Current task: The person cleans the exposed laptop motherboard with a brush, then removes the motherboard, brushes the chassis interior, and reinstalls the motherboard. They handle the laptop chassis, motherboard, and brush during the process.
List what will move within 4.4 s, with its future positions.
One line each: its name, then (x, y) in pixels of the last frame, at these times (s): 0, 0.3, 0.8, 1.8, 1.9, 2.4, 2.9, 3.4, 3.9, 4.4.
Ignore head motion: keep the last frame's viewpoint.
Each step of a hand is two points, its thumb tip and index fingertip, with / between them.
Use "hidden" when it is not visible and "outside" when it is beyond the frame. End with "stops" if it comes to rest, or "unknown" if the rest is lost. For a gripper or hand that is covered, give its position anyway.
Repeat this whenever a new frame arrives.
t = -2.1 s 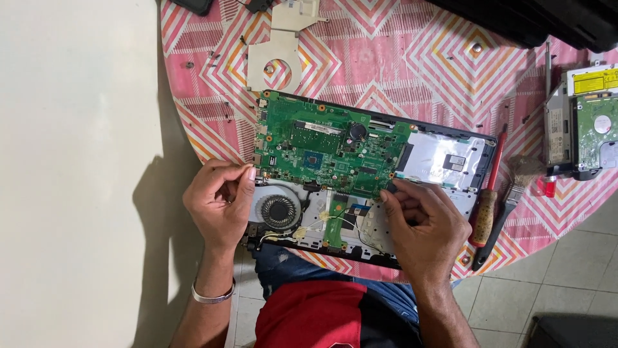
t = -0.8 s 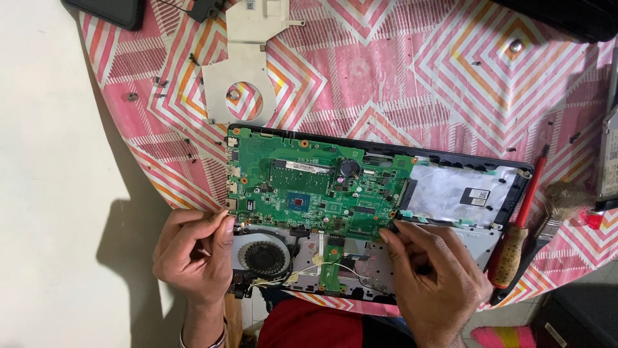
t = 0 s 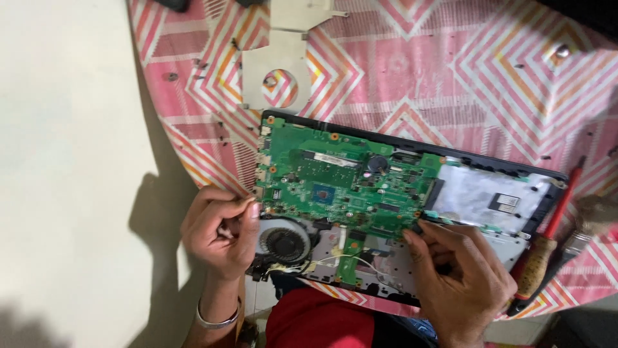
green laptop motherboard: (343, 179) (343, 180) (341, 182) (345, 186) (344, 187) (344, 188) (343, 190) (341, 190) stops
left hand: (255, 202)/(252, 206) (252, 206)/(248, 211) (254, 206)/(247, 216) (253, 210)/(255, 189) (254, 210)/(254, 192) (258, 188)/(256, 159) (258, 187)/(257, 151) (257, 189)/(253, 143) (260, 181)/(246, 141) (256, 181)/(257, 138)
right hand: (411, 227)/(423, 225) (408, 230)/(422, 227) (406, 237)/(419, 230) (410, 234)/(443, 201) (410, 234)/(443, 201) (412, 234)/(445, 193) (410, 234)/(443, 195) (411, 234)/(446, 189) (411, 235)/(443, 192) (413, 233)/(440, 193)

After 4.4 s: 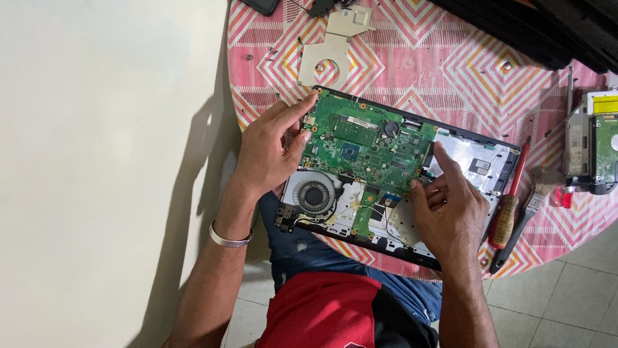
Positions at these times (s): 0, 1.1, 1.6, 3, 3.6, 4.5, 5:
green laptop motherboard: (366, 141) (372, 147) (371, 145) (371, 144) (378, 142) (380, 141) (376, 144)
left hand: (306, 128)/(315, 92) (303, 168)/(305, 167) (307, 164)/(307, 165) (314, 160)/(318, 164) (321, 156)/(323, 158) (323, 156)/(325, 154) (312, 158)/(322, 155)
right hand: (418, 181)/(438, 146) (506, 219)/(527, 188) (539, 234)/(566, 205) (525, 240)/(524, 220) (528, 233)/(550, 200) (528, 232)/(550, 199) (535, 226)/(556, 193)

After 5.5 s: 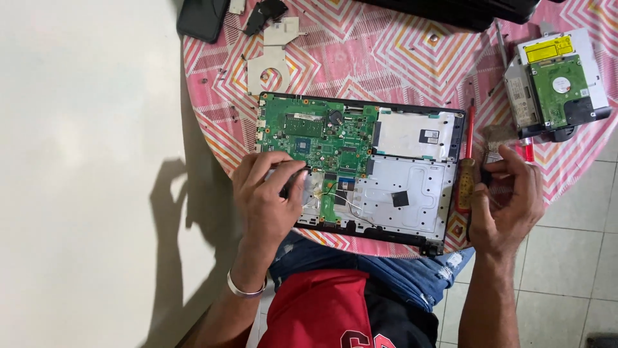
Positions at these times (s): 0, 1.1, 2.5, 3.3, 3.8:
left hand: (303, 167)/(302, 165) (267, 127)/(256, 106) (267, 123)/(253, 94) (265, 131)/(251, 97) (273, 134)/(257, 98)
right hand: (478, 192)/(500, 150) (398, 174)/(401, 137) (369, 178)/(375, 132) (368, 184)/(374, 137) (361, 188)/(373, 133)

